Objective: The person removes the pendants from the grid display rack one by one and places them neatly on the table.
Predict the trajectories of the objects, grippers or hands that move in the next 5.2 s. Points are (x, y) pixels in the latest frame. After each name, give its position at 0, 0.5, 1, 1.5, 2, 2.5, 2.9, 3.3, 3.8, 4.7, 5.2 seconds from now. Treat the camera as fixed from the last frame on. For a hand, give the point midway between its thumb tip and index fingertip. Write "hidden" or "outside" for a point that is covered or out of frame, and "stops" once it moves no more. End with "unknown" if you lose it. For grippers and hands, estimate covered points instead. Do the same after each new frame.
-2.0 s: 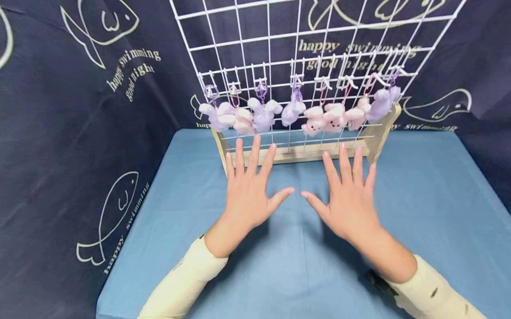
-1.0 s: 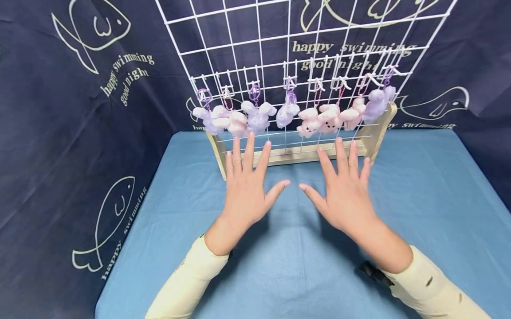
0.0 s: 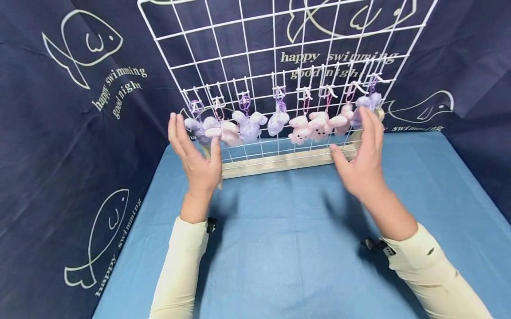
purple plush bunny pendant: (365, 106) (362, 110) (362, 110) (358, 117) (362, 120) (365, 125) (365, 142) (362, 158) (353, 181) (349, 201) (348, 201)
left hand: (202, 126) (190, 125) (209, 131) (209, 131) (210, 131) (210, 132) (211, 131) (211, 130) (205, 127) (208, 134) (213, 128)
right hand: (352, 126) (368, 109) (367, 104) (365, 111) (371, 111) (374, 117) (372, 138) (369, 152) (357, 177) (353, 193) (353, 192)

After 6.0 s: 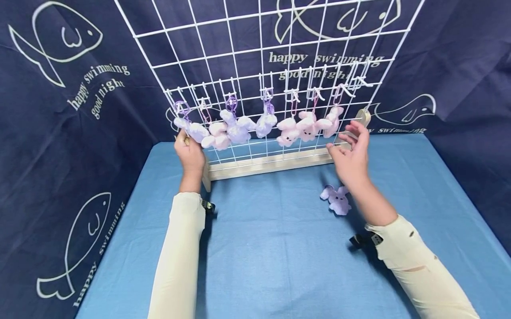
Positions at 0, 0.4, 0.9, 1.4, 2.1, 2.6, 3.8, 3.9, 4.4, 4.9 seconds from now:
pink plush bunny pendant: (331, 122) (330, 123) (327, 124) (324, 136) (330, 142) (333, 144) (317, 179) (317, 181) (317, 193) (318, 199)
right hand: (344, 132) (339, 122) (338, 122) (334, 124) (337, 129) (341, 135) (321, 171) (321, 172) (318, 185) (317, 190)

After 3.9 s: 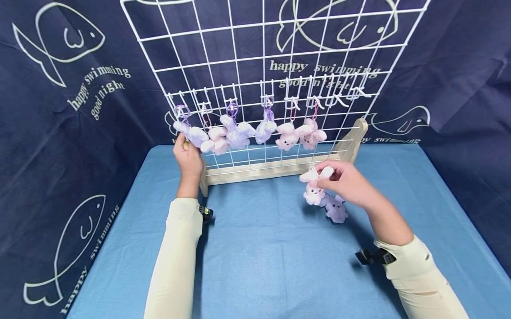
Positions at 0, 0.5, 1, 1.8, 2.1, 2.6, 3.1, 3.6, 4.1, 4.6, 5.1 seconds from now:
pink plush bunny pendant: (315, 187) (315, 200) (315, 206) (315, 211) (317, 211) (322, 214) stops
pink plush bunny pendant: (310, 135) (310, 135) (310, 135) (310, 135) (310, 135) (310, 135) (310, 135) (311, 143) (318, 146) (321, 148) (321, 153)
right hand: (319, 178) (316, 191) (314, 196) (311, 200) (311, 197) (317, 155) (320, 144) (317, 146) (321, 146) (324, 147) (324, 150)

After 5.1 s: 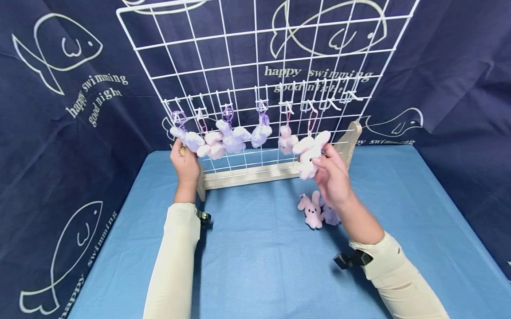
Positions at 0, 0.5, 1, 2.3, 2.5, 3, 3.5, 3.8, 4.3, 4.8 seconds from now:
pink plush bunny pendant: (310, 155) (310, 160) (308, 163) (295, 191) (294, 198) (297, 211) (297, 213) stops
right hand: (318, 152) (318, 157) (320, 154) (301, 181) (299, 188) (299, 204) (299, 204) (298, 202) (296, 174) (297, 152)

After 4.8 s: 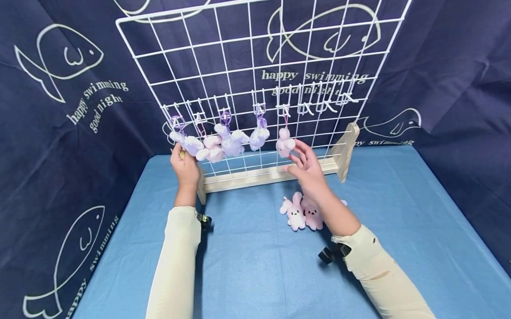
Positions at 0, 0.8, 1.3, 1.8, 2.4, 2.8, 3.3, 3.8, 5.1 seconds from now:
pink plush bunny pendant: (285, 144) (283, 155) (285, 156) (284, 165) (276, 177) (275, 190) (274, 203) (279, 215) (279, 219)
right hand: (295, 154) (283, 157) (285, 159) (283, 171) (275, 182) (275, 192) (280, 195) (282, 206) (278, 193)

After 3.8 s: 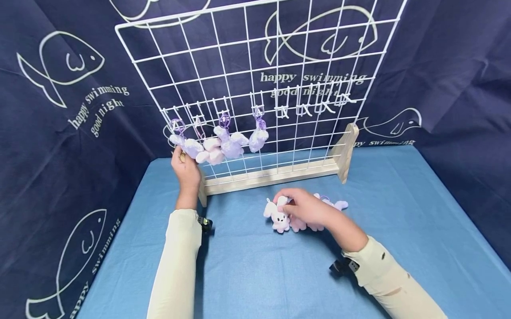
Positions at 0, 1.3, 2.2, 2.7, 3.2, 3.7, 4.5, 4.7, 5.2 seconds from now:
purple plush bunny pendant: (258, 138) (258, 138) (258, 138) (258, 138) (254, 136) (261, 140) (265, 151) (265, 151) (261, 162)
right hand: (282, 208) (278, 195) (270, 152) (269, 147) (269, 143) (268, 146) (267, 153) (269, 155) (263, 166)

